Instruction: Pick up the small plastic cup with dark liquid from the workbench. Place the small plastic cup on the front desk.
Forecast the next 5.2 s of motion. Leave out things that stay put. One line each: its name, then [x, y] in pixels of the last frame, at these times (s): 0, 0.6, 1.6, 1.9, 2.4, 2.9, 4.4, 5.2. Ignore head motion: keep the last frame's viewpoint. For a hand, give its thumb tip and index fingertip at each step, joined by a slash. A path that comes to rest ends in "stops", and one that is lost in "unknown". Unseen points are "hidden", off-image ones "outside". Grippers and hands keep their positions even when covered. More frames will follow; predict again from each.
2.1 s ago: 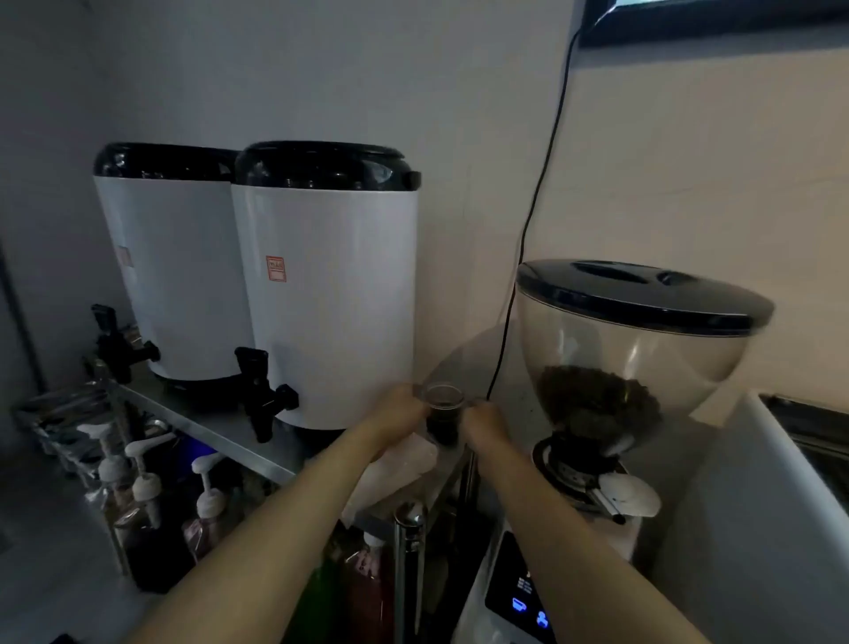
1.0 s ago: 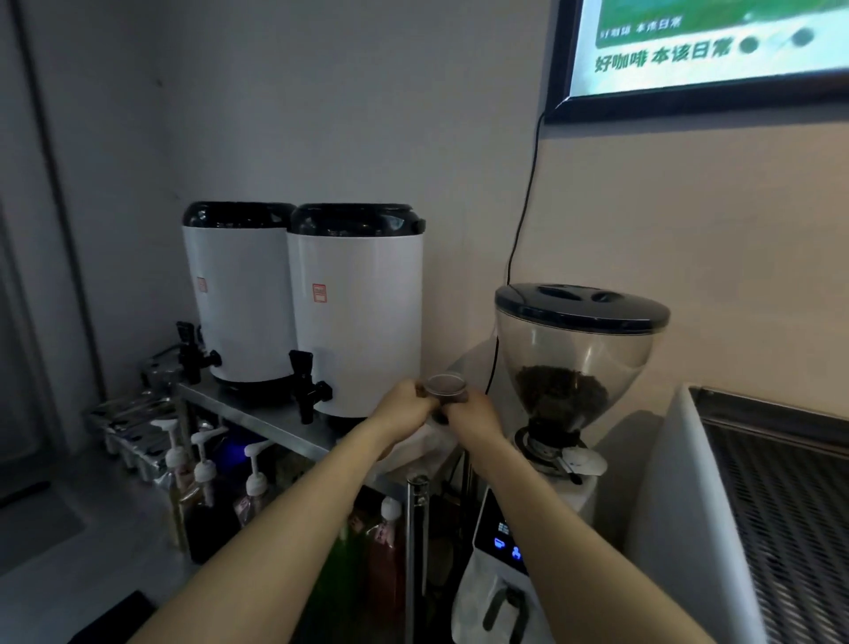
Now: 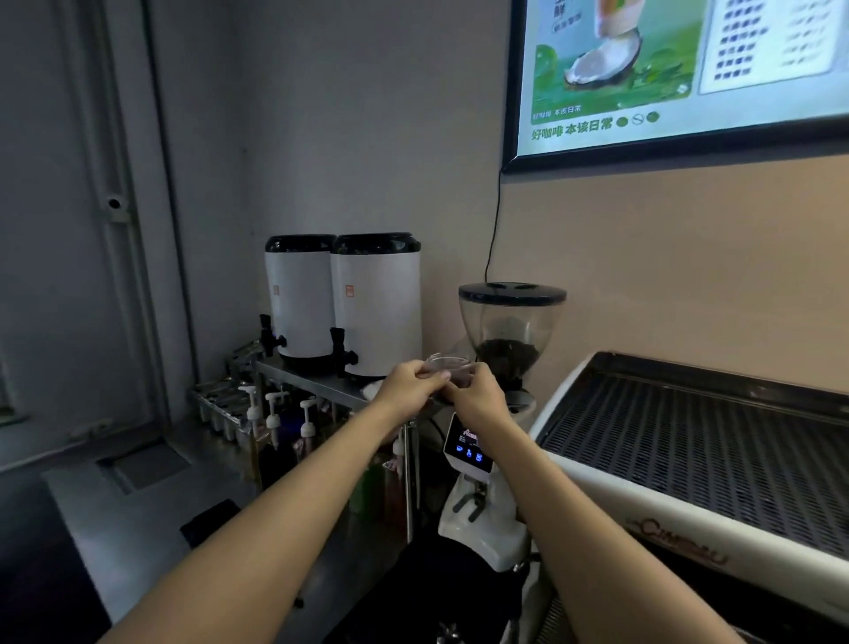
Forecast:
small clear plastic cup with label: [448, 370] [379, 448] outside outside hidden hidden hidden hidden
left hand: [447, 374]/[445, 375] [378, 457]/[377, 444] outside outside unknown
right hand: [440, 380]/[456, 373] [375, 467]/[387, 440] outside outside unknown

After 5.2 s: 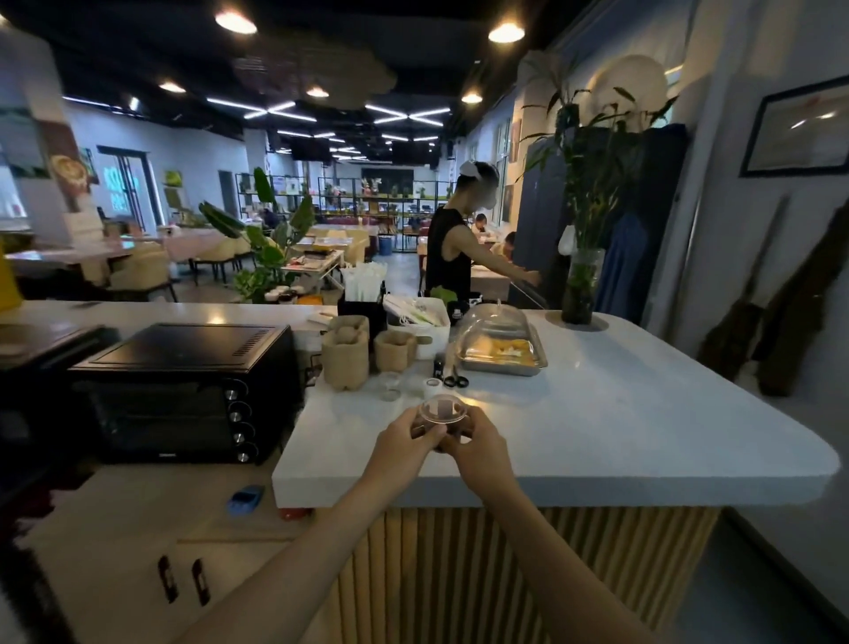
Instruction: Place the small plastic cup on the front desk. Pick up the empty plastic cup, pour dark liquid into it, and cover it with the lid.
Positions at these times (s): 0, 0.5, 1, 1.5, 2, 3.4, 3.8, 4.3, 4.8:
small clear plastic cup with label: [442, 416] [386, 386] [403, 398] [447, 406] [490, 410] stops
small clear cup: [389, 386] [389, 386] [389, 386] [389, 386] [389, 386] [389, 384] [390, 384] [396, 391] [415, 408]
translucent plastic lid: [389, 377] [389, 377] [389, 377] [389, 377] [389, 377] [389, 379] [389, 378] [396, 385] [415, 402]
left hand: [443, 424]/[441, 407] [388, 393]/[386, 382] [403, 405]/[402, 394] [448, 418]/[443, 405] [488, 422]/[485, 405] [386, 390]/[381, 380] [385, 388]/[381, 378] [402, 393]/[393, 374] [424, 407]/[420, 393]
right hand: [437, 434]/[446, 408] [381, 405]/[392, 385] [397, 414]/[406, 396] [447, 418]/[451, 403] [485, 423]/[495, 407] [391, 389]/[396, 380] [387, 389]/[398, 372] [387, 402]/[397, 387] [407, 422]/[416, 403]

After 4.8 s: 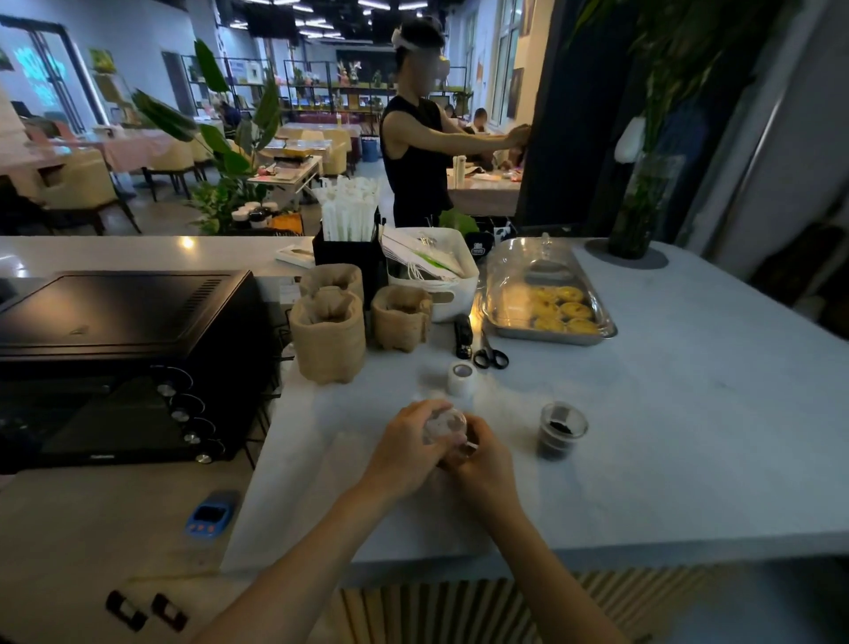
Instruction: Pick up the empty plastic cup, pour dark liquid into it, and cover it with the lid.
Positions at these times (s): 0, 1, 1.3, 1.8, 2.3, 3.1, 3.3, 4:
small clear plastic cup with label: [560, 429] [560, 429] [560, 429] [560, 429] [560, 429] [559, 427] [560, 429] [536, 409]
small clear cup: [447, 433] [483, 446] [491, 439] [484, 427] [476, 422] [501, 432] stops
translucent plastic lid: [446, 424] [476, 433] [438, 420] hidden hidden [413, 448] stops
left hand: [463, 435]/[452, 403] [494, 443]/[492, 403] [467, 419]/[438, 401] [438, 453]/[405, 408] [477, 444]/[456, 395] [523, 449]/[498, 413] [522, 452]/[496, 416] [519, 454]/[493, 409]
right hand: [434, 453]/[447, 422] [455, 459]/[478, 423] [462, 450]/[496, 420] [459, 438]/[491, 411] [453, 434]/[478, 402] [529, 435]/[586, 402] [538, 439]/[580, 413] [530, 430]/[540, 391]

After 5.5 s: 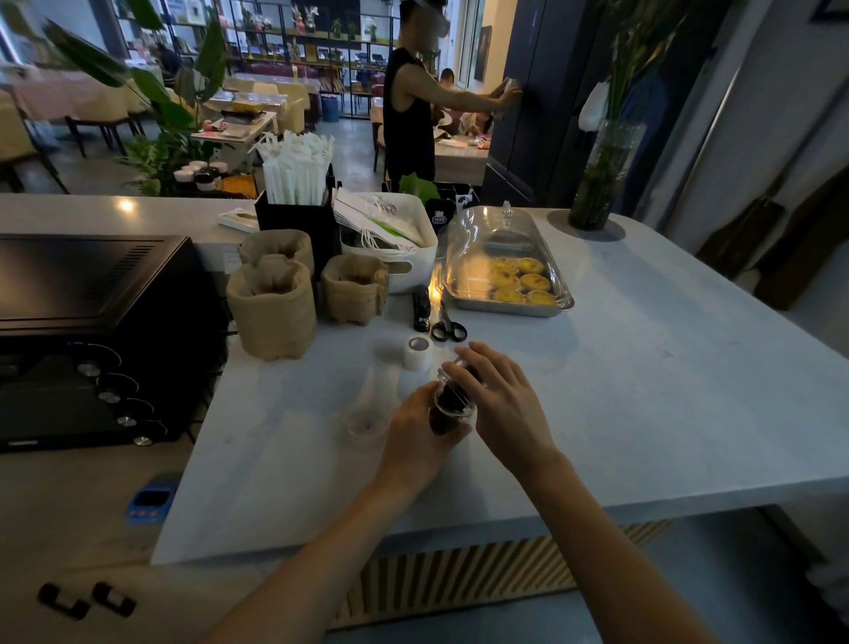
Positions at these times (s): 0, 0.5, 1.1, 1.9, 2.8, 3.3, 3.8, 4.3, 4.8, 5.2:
small clear plastic cup with label: [460, 381] [458, 379] [460, 378] [505, 396] stops
small clear cup: [450, 409] [449, 410] [449, 408] [428, 401] [424, 397] [421, 398] [411, 398] [402, 397] [405, 389] [406, 381]
translucent plastic lid: [366, 425] [366, 425] [366, 425] [366, 425] [362, 401] [359, 388] [382, 382] [397, 387] [401, 377] [406, 370]
left hand: [475, 420]/[450, 383] [472, 421]/[446, 385] [473, 417]/[445, 382] [448, 420]/[424, 380] [400, 426]/[369, 374] [385, 389]/[366, 361] [403, 382]/[377, 366] [421, 398]/[395, 366] [422, 395]/[398, 349] [414, 389]/[394, 346]
right hand: [472, 408]/[451, 365] [466, 412]/[441, 369] [468, 404]/[455, 362] [478, 411]/[529, 368] [400, 412]/[423, 384] [395, 415]/[417, 385] [385, 412]/[403, 391] [385, 414]/[399, 384] [387, 408]/[403, 379] [384, 396]/[404, 372]

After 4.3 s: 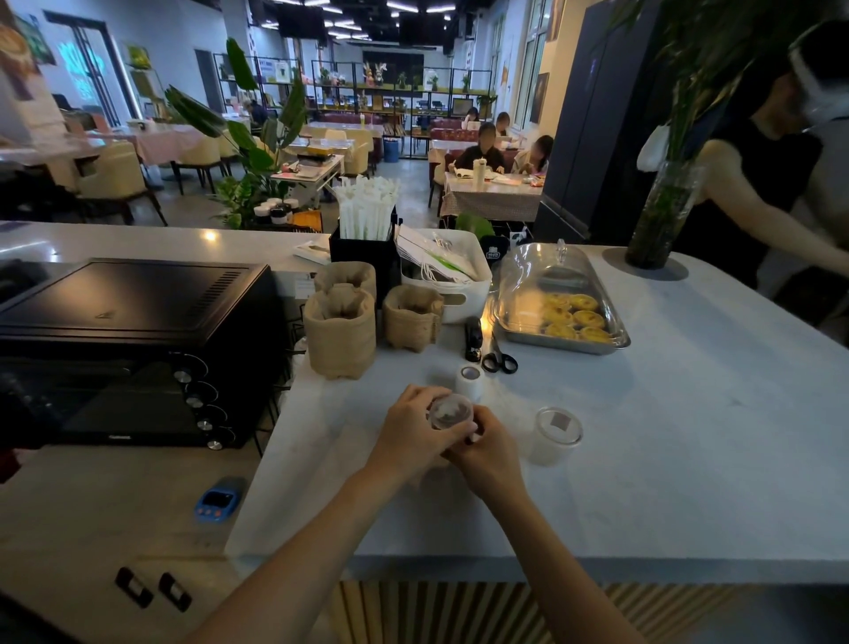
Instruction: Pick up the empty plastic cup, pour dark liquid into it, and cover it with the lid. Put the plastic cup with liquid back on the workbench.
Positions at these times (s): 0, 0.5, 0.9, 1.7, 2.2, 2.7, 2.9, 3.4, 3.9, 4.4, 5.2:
small clear plastic cup with label: [554, 434] [554, 434] [554, 434] [554, 434] [554, 434] [554, 434] [554, 434] [554, 434] [558, 434] [561, 434] [694, 492]
small clear cup: [454, 422] [457, 415] [459, 407] [428, 389] [399, 375] [404, 361] [404, 356] [407, 363] stops
translucent plastic lid: [450, 412] [454, 403] [459, 396] [428, 378] [399, 366] [403, 351] [403, 347] [407, 352] stops
left hand: [472, 425]/[449, 392] [474, 422]/[452, 376] [466, 415]/[449, 372] [448, 393]/[414, 365] [420, 373]/[399, 358] [408, 354]/[404, 344] [413, 348]/[407, 334] [414, 358]/[403, 336] [507, 395]/[518, 397] [552, 442]/[566, 426] [675, 491]/[690, 472]
right hand: [437, 437]/[452, 410] [439, 431]/[455, 405] [437, 420]/[457, 398] [413, 402]/[426, 379] [412, 390]/[405, 373] [406, 373]/[411, 352] [407, 367]/[415, 350] [423, 372]/[433, 356] [541, 401]/[536, 377] [553, 446]/[560, 428] [665, 496]/[705, 481]

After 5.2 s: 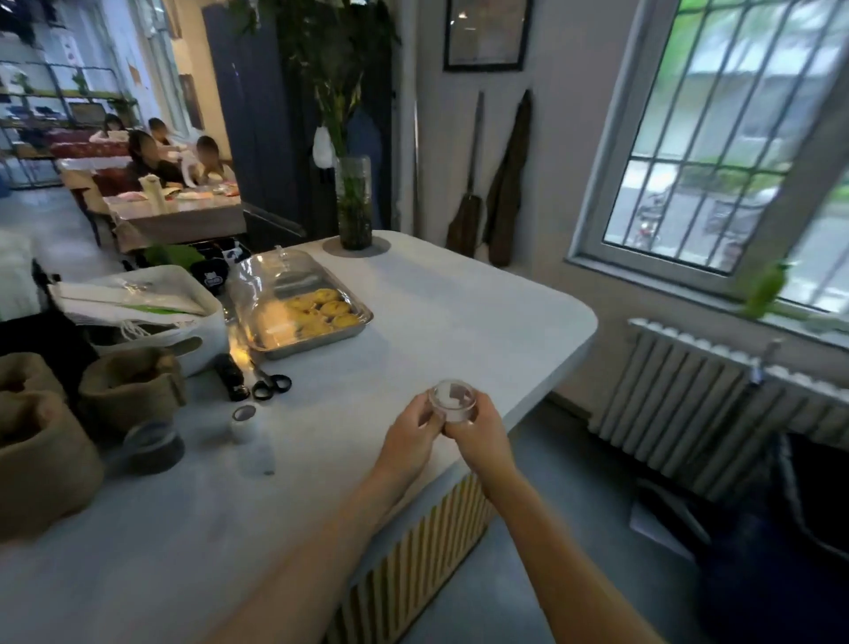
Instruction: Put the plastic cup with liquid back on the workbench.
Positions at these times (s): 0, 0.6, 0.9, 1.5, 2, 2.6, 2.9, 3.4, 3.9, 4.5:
small clear plastic cup with label: [452, 402] [573, 505] [690, 605] hidden hidden hidden hidden hidden hidden hidden
left hand: [442, 410]/[445, 390] [565, 514]/[576, 489] [681, 621]/[697, 583] unknown
right hand: [438, 417]/[454, 391] [552, 516]/[582, 495] [665, 616]/[699, 591] unknown

